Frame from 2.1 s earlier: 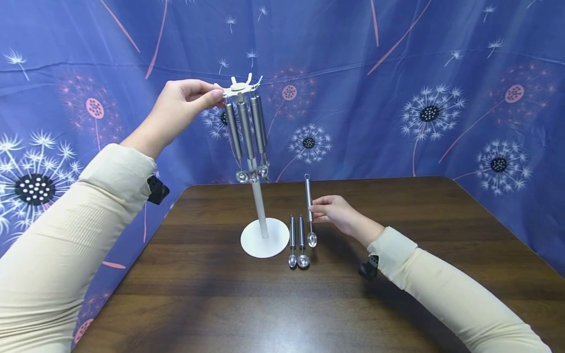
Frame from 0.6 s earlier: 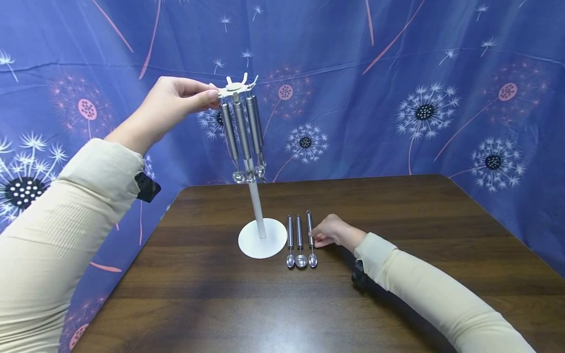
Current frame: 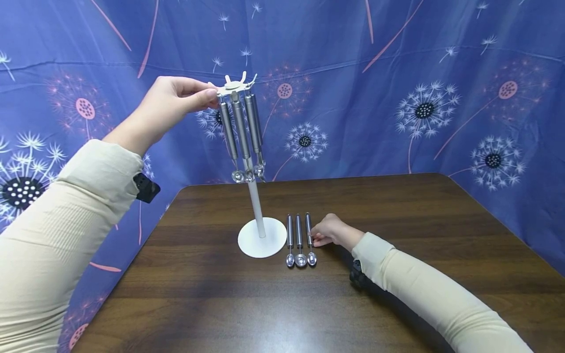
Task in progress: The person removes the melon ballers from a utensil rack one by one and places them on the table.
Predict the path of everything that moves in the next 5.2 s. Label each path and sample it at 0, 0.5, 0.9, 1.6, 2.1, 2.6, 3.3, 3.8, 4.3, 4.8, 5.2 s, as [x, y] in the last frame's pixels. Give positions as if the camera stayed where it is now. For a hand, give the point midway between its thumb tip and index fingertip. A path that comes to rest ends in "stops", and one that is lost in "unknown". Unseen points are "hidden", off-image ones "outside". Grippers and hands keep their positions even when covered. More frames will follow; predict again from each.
large steel scoop: [259, 135] [259, 135] [259, 135] [259, 135] [259, 135] [259, 135] [259, 138] [266, 130] [275, 131] [285, 144] [292, 157]
right hand: [318, 235] [319, 233] [318, 223] [304, 183] [289, 156] [269, 138] [263, 130] [270, 123] [279, 125] [288, 140] [296, 152]

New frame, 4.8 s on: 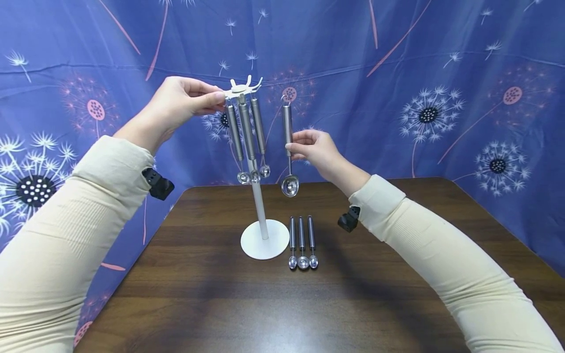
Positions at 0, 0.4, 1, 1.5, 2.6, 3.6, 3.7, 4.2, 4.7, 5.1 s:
large steel scoop: [289, 146] [296, 159] [306, 172] [313, 182] [326, 222] [326, 244] [326, 245] stops
right hand: [292, 143] [300, 154] [309, 166] [318, 174] [331, 211] [331, 236] stops

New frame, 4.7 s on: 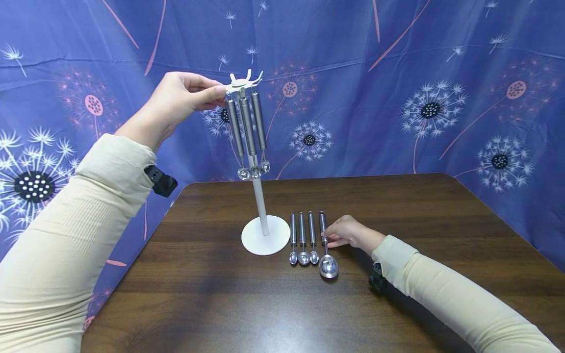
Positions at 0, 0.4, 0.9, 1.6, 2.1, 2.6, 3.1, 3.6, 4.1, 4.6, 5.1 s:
round steel melon baller: [260, 131] [260, 131] [260, 131] [260, 131] [260, 131] [260, 131] [260, 131] [261, 132] [265, 129] [267, 128] [272, 128]
right hand: [329, 237] [329, 236] [332, 231] [329, 199] [316, 175] [302, 156] [286, 138] [268, 128] [269, 125] [273, 123] [277, 124]

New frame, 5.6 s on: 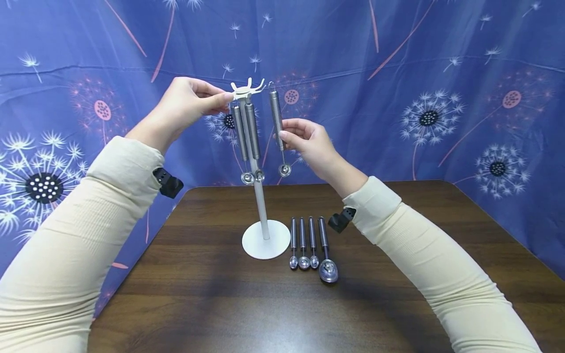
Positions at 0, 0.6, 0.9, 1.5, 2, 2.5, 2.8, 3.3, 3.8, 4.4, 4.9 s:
round steel melon baller: [279, 130] [298, 141] [306, 148] [318, 161] [327, 173] [333, 188] [335, 196] [338, 212] [340, 228] [337, 238] [336, 243]
right hand: [284, 128] [303, 140] [312, 145] [324, 158] [334, 168] [340, 184] [342, 192] [345, 207] [346, 221] [342, 234] [342, 239]

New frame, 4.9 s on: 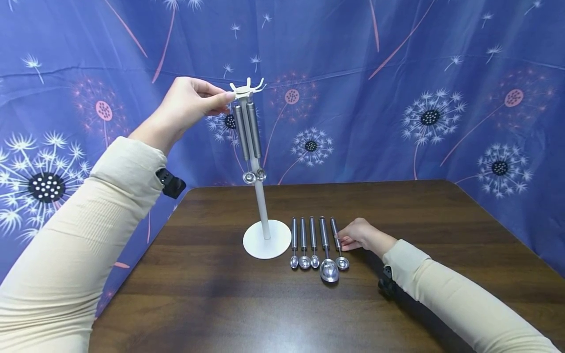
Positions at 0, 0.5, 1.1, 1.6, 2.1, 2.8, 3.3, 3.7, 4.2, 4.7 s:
right hand: [343, 239] [342, 239] [346, 231] [341, 216] [330, 211] [328, 210] [324, 205] [319, 196] [315, 195] [303, 182]

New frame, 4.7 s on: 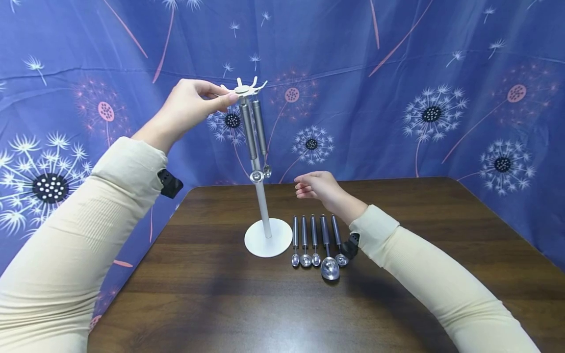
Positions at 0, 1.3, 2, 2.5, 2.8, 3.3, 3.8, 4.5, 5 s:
small fluted steel melon baller: [261, 136] [261, 135] [266, 129] [278, 138] [283, 144] [294, 155] [304, 166] [315, 182] [328, 188]
right hand: [303, 181] [268, 133] [271, 130] [283, 138] [289, 145] [300, 156] [311, 167] [323, 182] [335, 188]

